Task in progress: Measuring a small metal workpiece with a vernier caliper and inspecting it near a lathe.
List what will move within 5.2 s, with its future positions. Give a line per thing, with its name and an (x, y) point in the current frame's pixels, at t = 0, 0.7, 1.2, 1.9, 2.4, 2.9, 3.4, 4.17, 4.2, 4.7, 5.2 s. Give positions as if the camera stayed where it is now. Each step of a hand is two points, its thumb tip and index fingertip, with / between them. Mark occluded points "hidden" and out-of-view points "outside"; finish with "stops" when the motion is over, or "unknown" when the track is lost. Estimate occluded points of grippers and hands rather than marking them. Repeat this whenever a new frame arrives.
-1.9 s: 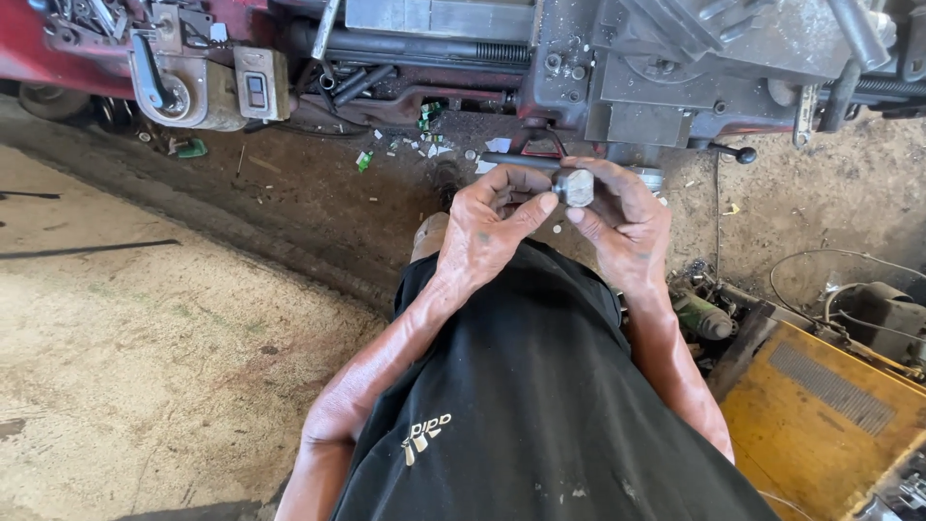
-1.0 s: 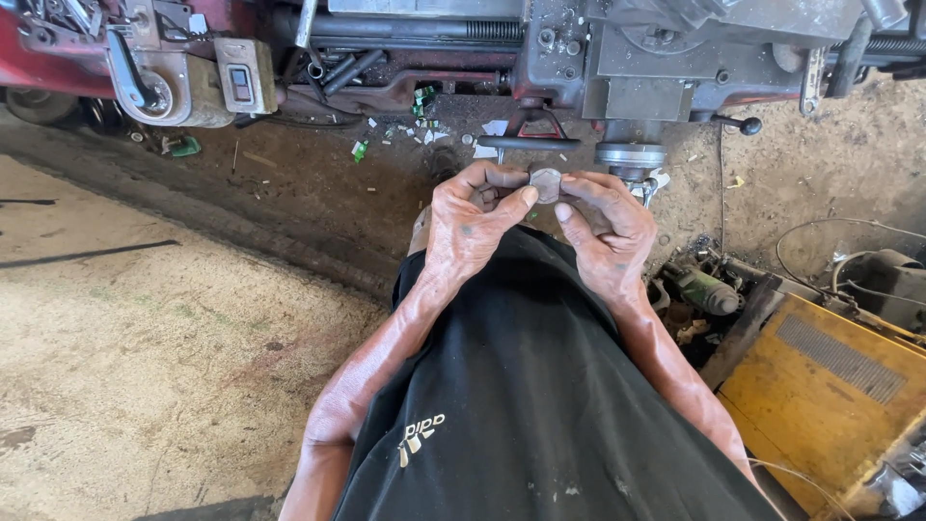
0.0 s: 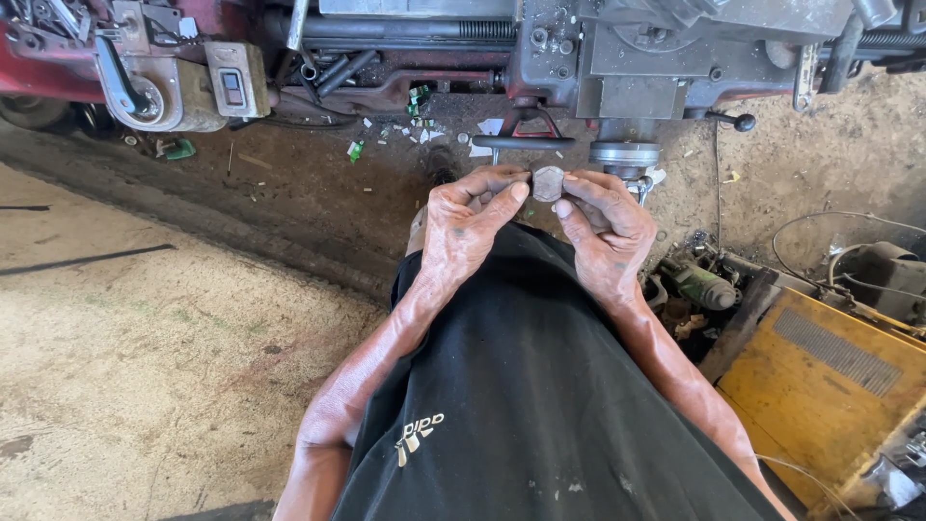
small metal workpiece: (547, 184) (535, 184) (534, 182) (532, 183) (530, 181) (529, 187) (521, 184) (509, 134) (507, 132) (503, 129) (549, 80)
left hand: (523, 187)/(524, 180) (513, 190)/(513, 180) (510, 200)/(512, 181) (532, 198)/(526, 157) (528, 200)/(527, 155) (530, 203)/(526, 158) (525, 201)/(523, 161) (498, 212)/(491, 176) (491, 204)/(486, 169) (486, 151)/(492, 62) (524, 98)/(534, 77)
right hand: (556, 203)/(564, 181) (543, 200)/(551, 182) (533, 205)/(550, 179) (548, 187)/(523, 186) (545, 184)/(519, 186) (547, 187)/(527, 186) (538, 185)/(518, 177) (536, 141)/(497, 131) (534, 138)/(495, 129) (533, 130)/(489, 118) (549, 104)/(558, 68)

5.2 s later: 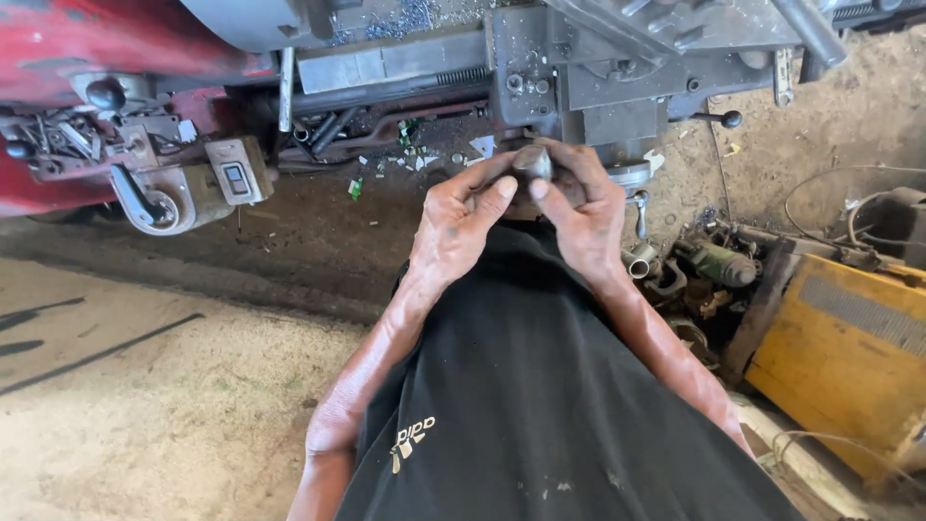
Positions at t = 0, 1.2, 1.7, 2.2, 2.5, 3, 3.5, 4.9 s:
small metal workpiece: (532, 162) (555, 151) (538, 153) (533, 160) (530, 165) (533, 159) (546, 166) (491, 166)
left hand: (512, 183)/(518, 158) (541, 152)/(553, 127) (524, 155)/(534, 133) (514, 157)/(528, 159) (512, 160)/(527, 170) (525, 168)/(524, 151) (539, 189)/(538, 144) (506, 171)/(495, 155)
right hand: (536, 185)/(539, 150) (559, 168)/(577, 137) (542, 171)/(560, 138) (538, 172)/(552, 146) (541, 173)/(553, 151) (536, 174)/(541, 148) (566, 171)/(538, 159) (504, 187)/(505, 152)

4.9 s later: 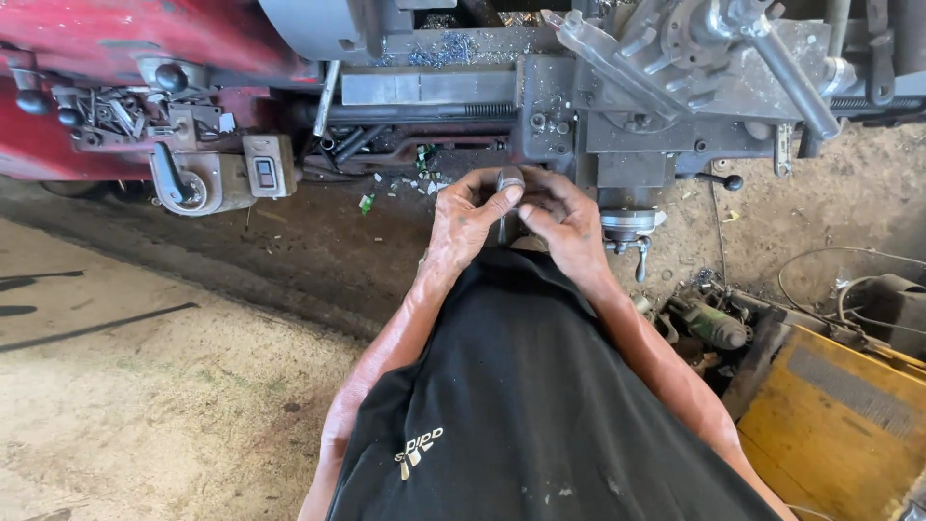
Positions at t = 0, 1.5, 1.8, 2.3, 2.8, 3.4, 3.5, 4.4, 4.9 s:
small metal workpiece: (509, 184) (463, 154) (462, 155) (444, 173) (440, 178) (449, 176) (468, 179) (495, 128) outside
left hand: (523, 190)/(514, 175) (442, 229)/(436, 153) (432, 220)/(433, 155) (428, 179)/(430, 168) (435, 182)/(432, 176) (430, 186)/(431, 170) (426, 193)/(428, 156) (436, 199)/(438, 156) (409, 160)/(405, 131)
right hand: (520, 203)/(524, 173) (453, 174)/(469, 144) (452, 174)/(469, 144) (434, 191)/(450, 155) (424, 195)/(439, 154) (455, 189)/(460, 156) (475, 188)/(473, 159) (494, 126)/(500, 102) outside

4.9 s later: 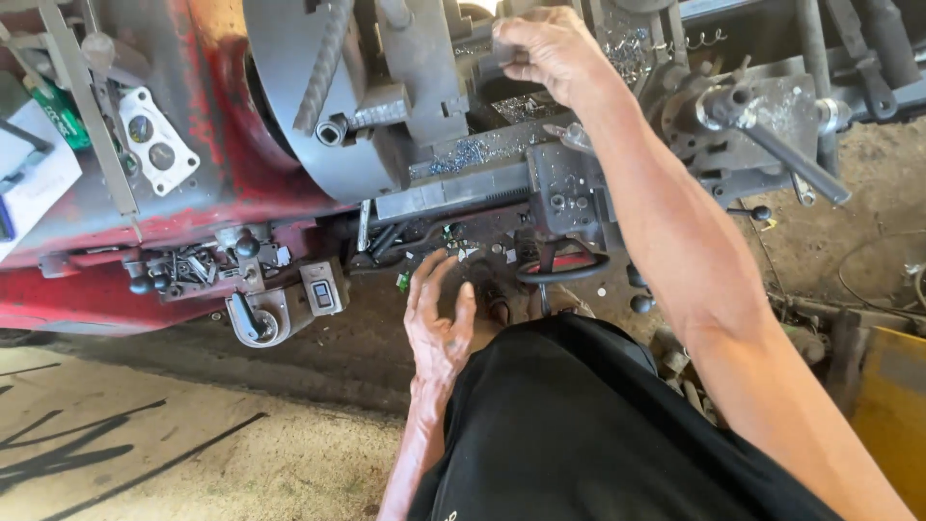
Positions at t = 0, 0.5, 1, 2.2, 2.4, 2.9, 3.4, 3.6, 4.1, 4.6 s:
small metal workpiece: (505, 39) (497, 40) (490, 46) (484, 45) (485, 45) (486, 44) (485, 42) (484, 43) (481, 46) (485, 51)
left hand: (465, 286)/(455, 260) (471, 251)/(460, 230) (487, 262)/(474, 241) (466, 273)/(455, 254) (469, 272)/(459, 253) (482, 266)/(473, 247) (486, 266)/(476, 249) (486, 268)/(476, 249) (487, 268)/(478, 249) (250, 456)/(279, 397)
right hand: (491, 37)/(497, 31) (485, 38)/(494, 34) (490, 50)/(491, 42) stops

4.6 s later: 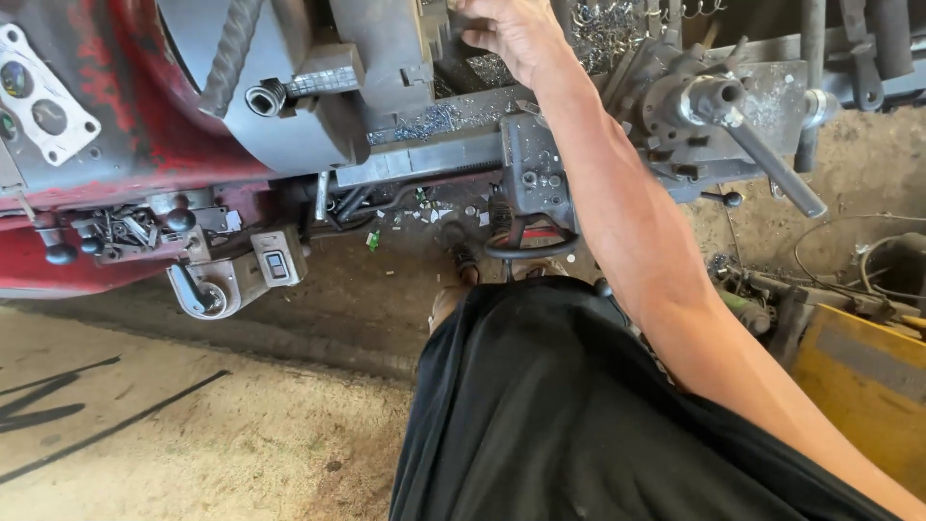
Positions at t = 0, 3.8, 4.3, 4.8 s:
chuck key with rebar handle: (237, 32) (237, 32) (237, 32) (273, 29)
right hand: (456, 7)/outside outside outside outside/(465, 0)

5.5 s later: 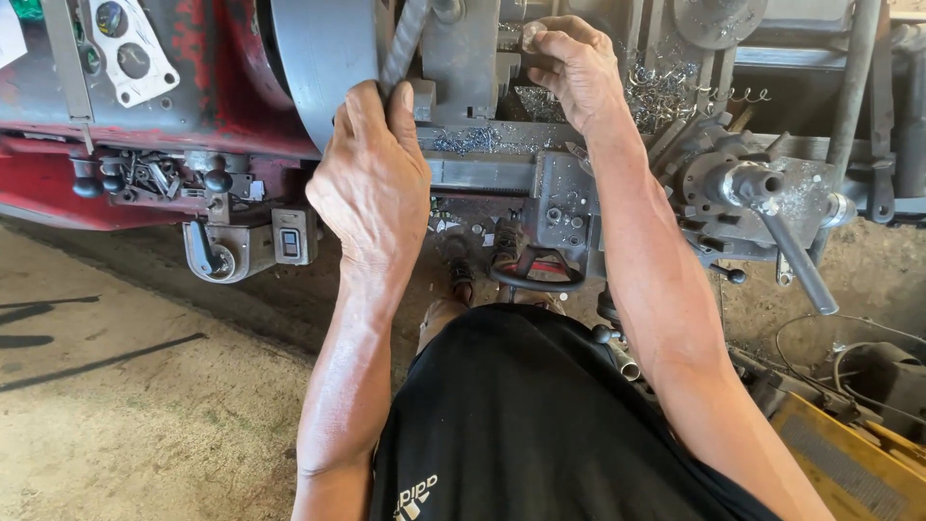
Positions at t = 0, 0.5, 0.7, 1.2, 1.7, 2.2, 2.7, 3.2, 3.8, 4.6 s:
chuck key with rebar handle: (411, 29) (413, 39) (421, 32) (416, 33) (415, 29) (412, 28) (409, 28) (409, 28) (409, 31) (423, 0)
left hand: (407, 89)/(375, 108) (410, 94)/(373, 106) (410, 95)/(373, 107) (410, 96)/(374, 111) (408, 99)/(375, 109) (405, 97)/(376, 105) (407, 95)/(378, 101) (408, 97)/(380, 101) (407, 96)/(380, 102) (409, 80)/(382, 90)
right hand: (533, 38)/(534, 30) (529, 33)/(538, 20) (530, 29)/(537, 15) (534, 32)/(549, 18) (538, 40)/(552, 24) (536, 31)/(549, 17) (529, 40)/(534, 28) (534, 44)/(533, 28) (538, 38)/(534, 26) (538, 33)/(535, 18)

